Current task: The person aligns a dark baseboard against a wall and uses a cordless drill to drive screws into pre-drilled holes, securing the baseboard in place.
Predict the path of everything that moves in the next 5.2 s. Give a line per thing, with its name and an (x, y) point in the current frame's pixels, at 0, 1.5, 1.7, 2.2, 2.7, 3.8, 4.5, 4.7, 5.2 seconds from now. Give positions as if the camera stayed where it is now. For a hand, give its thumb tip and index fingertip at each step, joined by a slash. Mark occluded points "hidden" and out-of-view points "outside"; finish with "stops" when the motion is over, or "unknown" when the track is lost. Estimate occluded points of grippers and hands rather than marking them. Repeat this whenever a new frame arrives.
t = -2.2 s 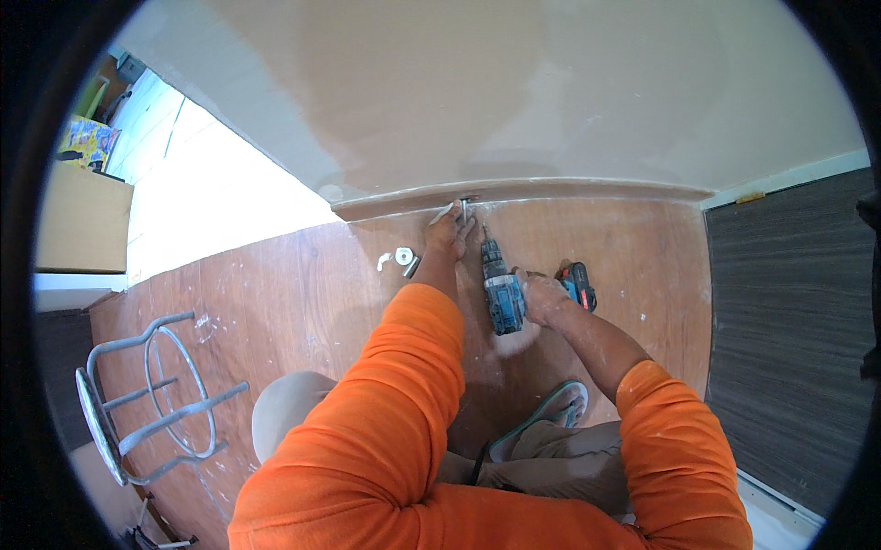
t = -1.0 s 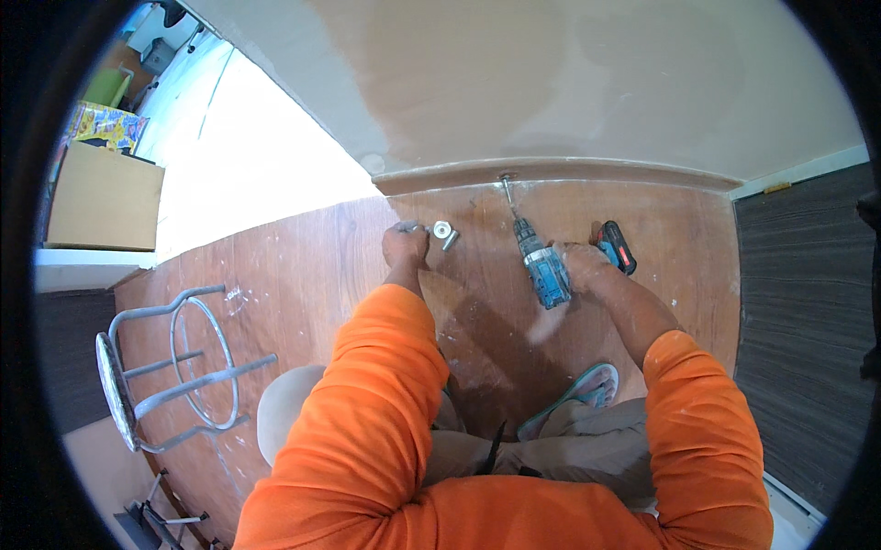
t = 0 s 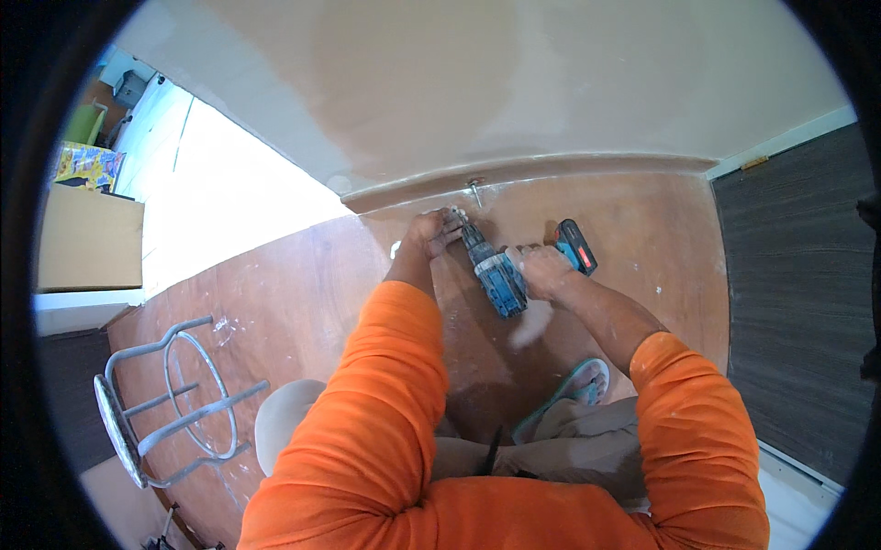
blue cordless drill: (500, 276) (492, 275) (495, 273) (504, 269) (508, 267) (510, 269) stops
left hand: (447, 208)/(457, 209) (451, 198)/(461, 201) (453, 197)/(464, 199) (470, 203)/(483, 212) (508, 259)/(497, 250) (462, 198)/(471, 202) (468, 190)/(472, 193) (469, 190)/(472, 198) (471, 196)/(466, 203)
right hand: (534, 283)/(519, 258) (520, 283)/(511, 255) (523, 281)/(515, 254) (533, 279)/(524, 247) (532, 267)/(526, 248) (538, 279)/(532, 254) (543, 275)/(535, 248) stops

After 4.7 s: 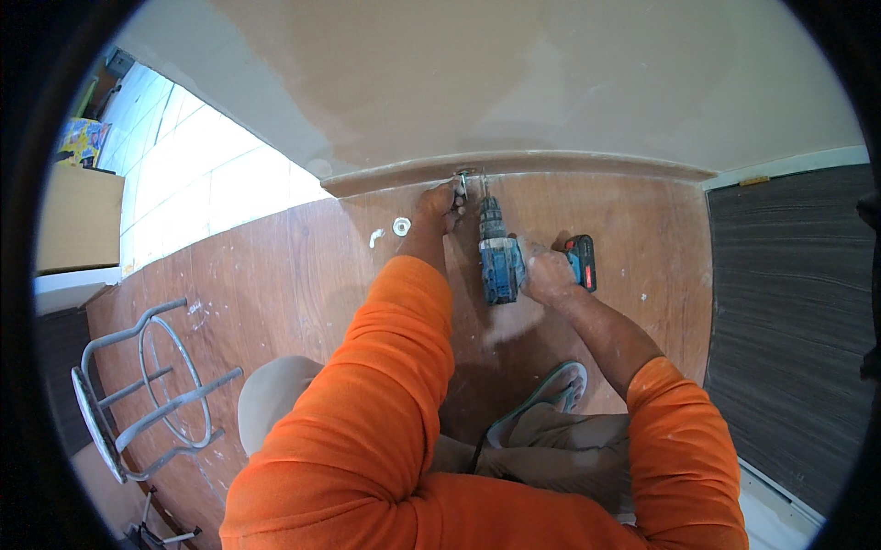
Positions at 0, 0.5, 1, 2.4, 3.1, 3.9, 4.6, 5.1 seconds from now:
blue cordless drill: (501, 263) (502, 262) (499, 263) (490, 273) (478, 264) (469, 262) stops
left hand: (457, 179)/(460, 187) (459, 184)/(453, 191) (454, 177)/(456, 190) (453, 174)/(459, 177) (447, 175)/(459, 179) (450, 173)/(460, 178) (434, 186)/(442, 193) (430, 190)/(437, 198)
right hand: (529, 274)/(523, 244) (527, 276)/(522, 243) (527, 277)/(521, 245) (517, 288)/(510, 251) (507, 278)/(501, 252) (500, 274)/(495, 249) (494, 274)/(490, 251) (503, 275)/(490, 240)

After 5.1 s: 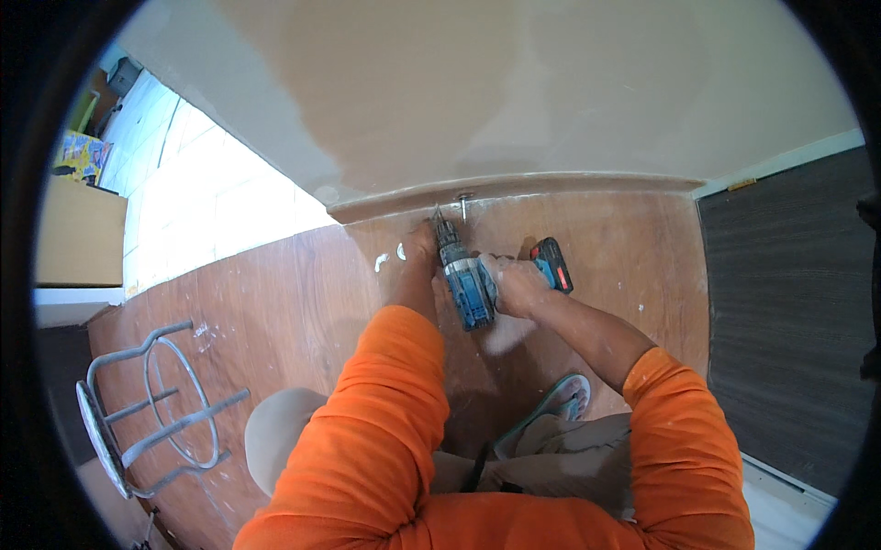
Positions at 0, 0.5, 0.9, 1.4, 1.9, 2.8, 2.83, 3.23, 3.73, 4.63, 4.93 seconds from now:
blue cordless drill: (471, 286) (513, 307) (505, 302) (493, 298) (486, 297) (477, 300) (477, 300) (489, 288) (504, 285) stops
left hand: (430, 215)/(436, 222) (432, 224)/(421, 225) (427, 215)/(422, 218) (439, 224)/(434, 227) (434, 213)/(442, 215) (441, 215)/(448, 217) (441, 216)/(448, 217) (443, 207)/(453, 212) (471, 202)/(459, 214) (449, 199)/(453, 201) (447, 198)/(451, 202)
right hand: (503, 294)/(490, 261) (540, 307)/(525, 282) (533, 306)/(519, 278) (520, 302)/(507, 278) (512, 301)/(499, 273) (506, 306)/(495, 278) (506, 306)/(495, 278) (516, 290)/(508, 269) (530, 296)/(525, 267) stops

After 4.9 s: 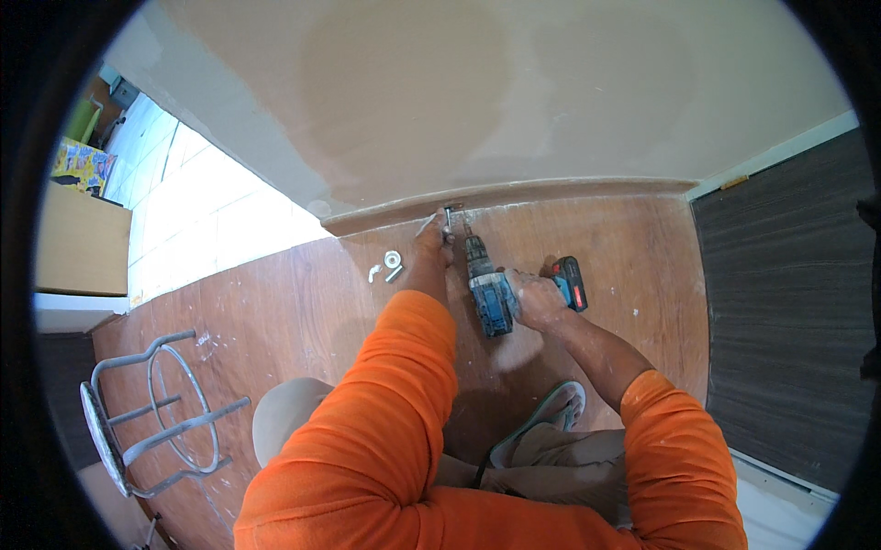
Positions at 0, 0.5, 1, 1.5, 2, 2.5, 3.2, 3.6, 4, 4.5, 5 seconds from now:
blue cordless drill: (493, 296) (481, 299) (479, 298) (484, 299) (484, 301) (484, 299) (479, 296) (473, 295) (471, 294) stops
right hand: (519, 302)/(510, 274) (512, 307)/(501, 275) (508, 304)/(497, 273) (512, 306)/(501, 274) (512, 305)/(500, 275) (511, 303)/(499, 275) (505, 304)/(493, 270) (502, 302)/(491, 272) stops

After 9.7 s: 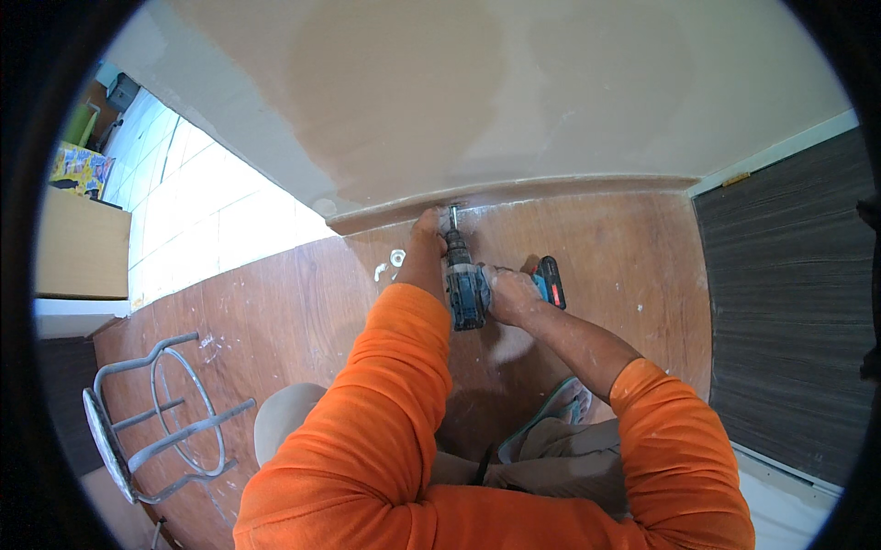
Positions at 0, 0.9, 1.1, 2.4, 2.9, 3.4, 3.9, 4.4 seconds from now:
blue cordless drill: (468, 289) (468, 288) (468, 289) (491, 286) (500, 290) (492, 292) (484, 293) (482, 292)
right hand: (499, 294)/(492, 277) (498, 294)/(492, 275) (498, 295)/(491, 276) (515, 304)/(513, 279) (525, 292)/(519, 274) (512, 300)/(510, 278) (511, 300)/(501, 274) (508, 298)/(500, 274)

